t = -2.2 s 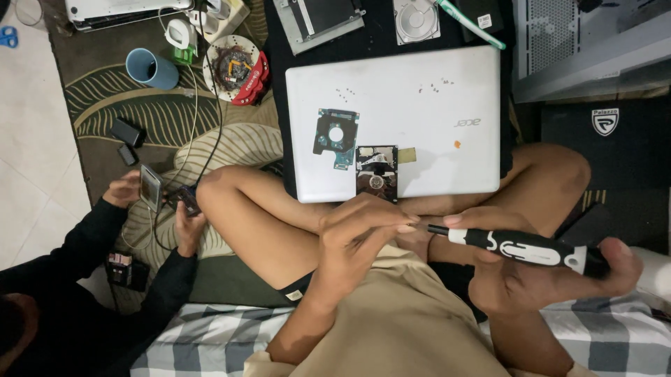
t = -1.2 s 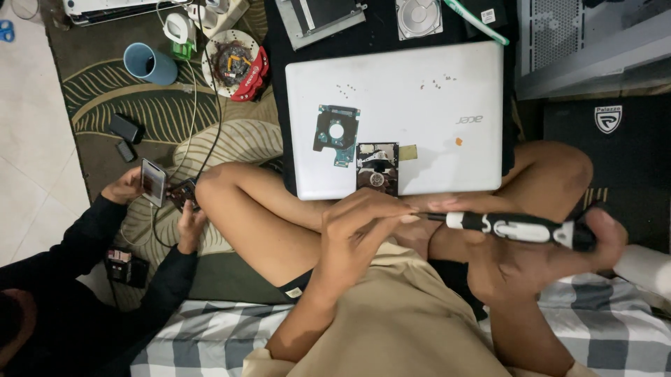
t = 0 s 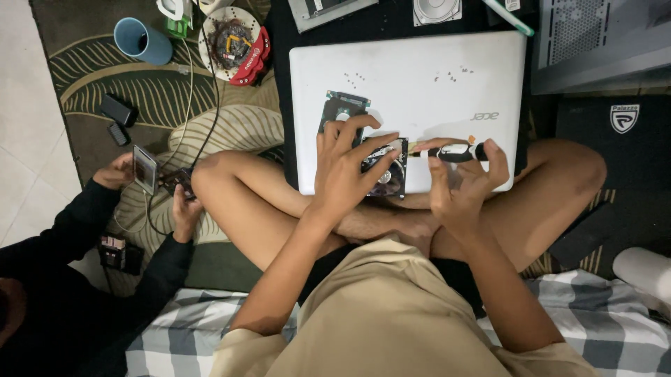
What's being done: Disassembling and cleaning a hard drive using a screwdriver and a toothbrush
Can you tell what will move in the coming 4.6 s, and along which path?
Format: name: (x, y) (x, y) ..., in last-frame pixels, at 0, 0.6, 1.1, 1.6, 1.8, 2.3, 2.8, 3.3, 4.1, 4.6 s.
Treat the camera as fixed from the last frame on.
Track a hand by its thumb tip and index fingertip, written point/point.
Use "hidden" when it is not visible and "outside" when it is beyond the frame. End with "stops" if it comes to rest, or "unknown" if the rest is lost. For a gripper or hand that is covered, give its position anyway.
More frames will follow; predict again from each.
black and white screwdriver: (453, 153) (438, 134) (450, 122) (454, 128) (454, 128) (454, 130) (447, 133) (434, 146) (438, 133) (422, 131)
left hand: (396, 151)/(399, 136) (395, 153)/(398, 136) (396, 154)/(396, 136) (397, 153)/(393, 149) (398, 154)/(392, 149) (397, 153)/(388, 152) (395, 154)/(387, 154) (394, 154)/(386, 156) (396, 151)/(390, 140) (397, 150)/(389, 139)
right hand: (442, 161)/(492, 145) (429, 142)/(470, 122) (433, 131)/(491, 97) (434, 134)/(499, 99) (433, 135)/(498, 101) (436, 138)/(496, 107) (429, 142)/(490, 110) (413, 151)/(472, 134) (422, 139)/(467, 114) (404, 143)/(435, 115)

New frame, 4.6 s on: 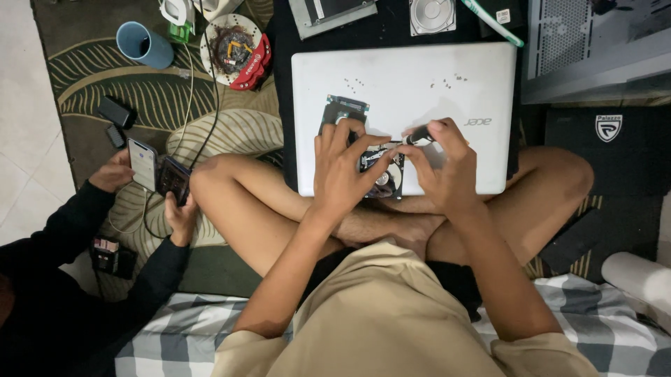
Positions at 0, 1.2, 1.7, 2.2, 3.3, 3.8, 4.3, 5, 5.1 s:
left hand: (396, 154)/(388, 143) (397, 173)/(394, 147) (398, 185)/(395, 154) stops
right hand: (402, 147)/(432, 120) (405, 148)/(408, 126) (411, 147)/(415, 125) (413, 152)/(416, 128) (409, 148)/(419, 127) (408, 150)/(413, 127) (405, 148)/(426, 119) (404, 150)/(427, 124) (402, 150)/(429, 124)

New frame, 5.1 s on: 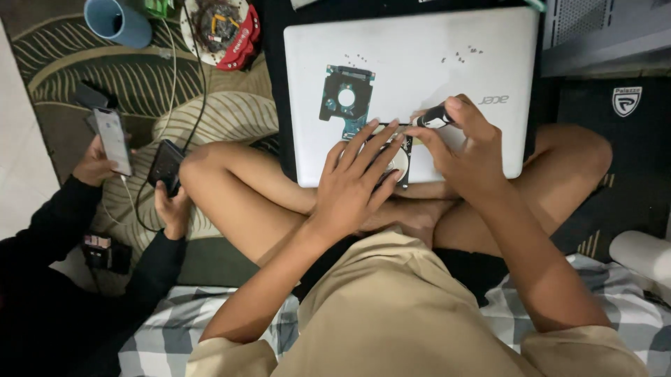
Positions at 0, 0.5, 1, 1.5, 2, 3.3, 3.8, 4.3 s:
black and white screwdriver: (433, 117) (434, 124) (470, 110) (449, 116) (430, 128) (434, 125) (507, 108) (478, 169)
right hand: (409, 132)/(440, 101) (417, 130)/(438, 108) (450, 121)/(511, 90) (437, 126)/(479, 97) (439, 138)/(435, 118) (419, 132)/(443, 111) (473, 129)/(567, 90) (469, 174)/(495, 128)

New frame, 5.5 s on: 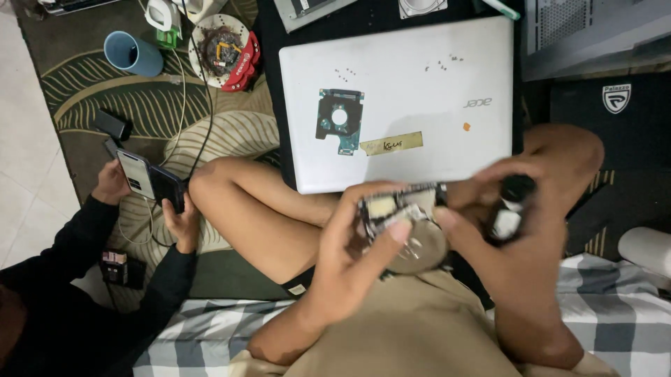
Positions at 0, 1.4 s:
black and white screwdriver: (508, 215) (552, 179)
opened hard drive: (405, 228) (373, 240)
left hand: (406, 231)/(401, 186) (381, 232)/(367, 200)
right hand: (446, 211)/(488, 171) (617, 146)/(560, 141)

